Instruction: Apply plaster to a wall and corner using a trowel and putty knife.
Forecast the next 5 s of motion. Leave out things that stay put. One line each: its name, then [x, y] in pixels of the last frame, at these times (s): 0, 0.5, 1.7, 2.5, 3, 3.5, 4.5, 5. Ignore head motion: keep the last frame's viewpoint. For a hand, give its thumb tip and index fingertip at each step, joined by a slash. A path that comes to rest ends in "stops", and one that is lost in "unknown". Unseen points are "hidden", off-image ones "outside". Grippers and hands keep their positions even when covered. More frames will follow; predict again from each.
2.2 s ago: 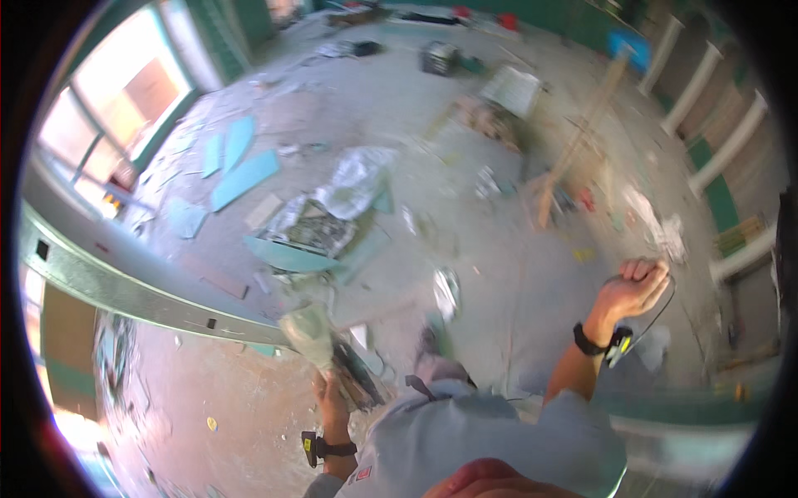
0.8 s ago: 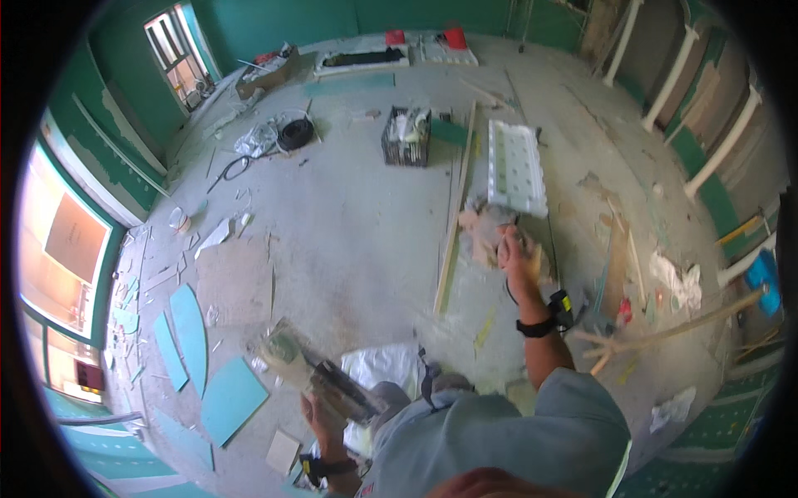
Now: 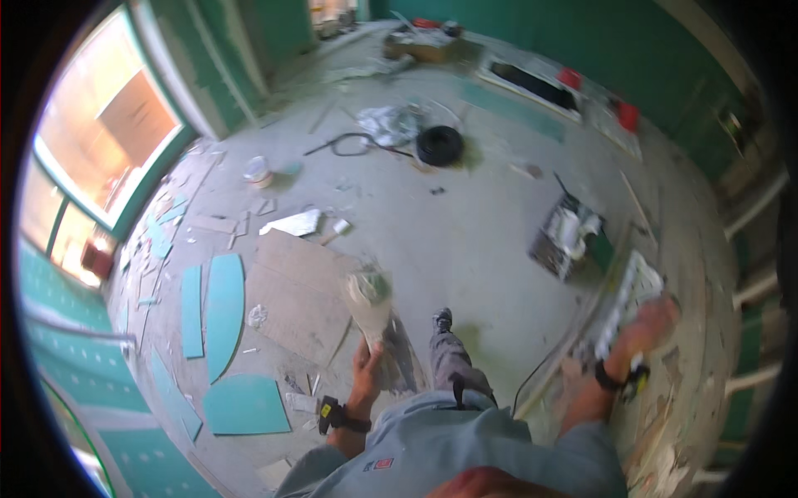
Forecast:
plastering trowel and putty knife: [377, 324] [321, 214] [269, 90] [225, 89] [215, 84] stops
left hand: [377, 345]/[381, 333] [315, 227]/[321, 225] [273, 89]/[274, 93] [228, 86]/[228, 90] [215, 80]/[215, 86] stops
right hand: [668, 301]/[658, 290] [515, 95]/[510, 94] [312, 47]/[311, 46] [241, 56]/[243, 57] [215, 52]/[218, 52] [217, 47]/[219, 49] stops

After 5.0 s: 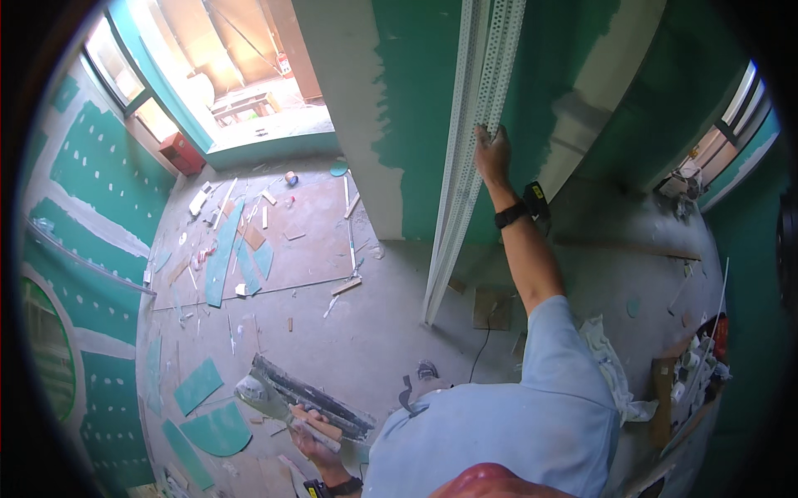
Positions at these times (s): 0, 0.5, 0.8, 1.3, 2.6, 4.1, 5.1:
plastering trowel and putty knife: [301, 398] [302, 395] [303, 394] [302, 389] outside outside hidden
white perforated corner bead strip: [486, 134] [506, 129] [493, 123] [510, 126] [413, 141] outside [199, 495]
left hand: [295, 424]/[298, 408] [297, 417]/[299, 403] [296, 415]/[300, 400] [295, 410]/[299, 395] outside outside unknown
right hand: [483, 125]/[490, 125] [495, 119]/[504, 125] [476, 112]/[485, 114] [492, 110]/[500, 112] [294, 373]/[315, 374] outside outside

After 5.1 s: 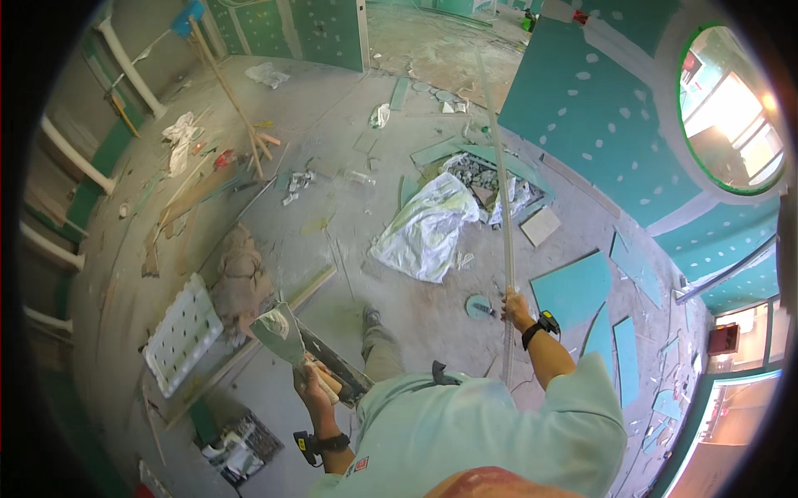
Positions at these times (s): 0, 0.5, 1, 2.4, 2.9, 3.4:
plastering trowel and putty knife: [305, 352] [330, 135] [364, 60] outside outside [335, 5]
white perforated corner bead strip: [509, 268] [490, 208] [458, 90] outside [418, 7] outside
left hand: [307, 361]/[311, 353] [326, 134]/[330, 146] [366, 60]/[367, 67] outside outside/[385, 2] [340, 3]/[340, 6]
right hand: [510, 287]/[505, 302] [491, 248]/[486, 264] [459, 101]/[457, 110] outside/[439, 6] [434, 17]/[435, 20] [383, 6]/[386, 10]

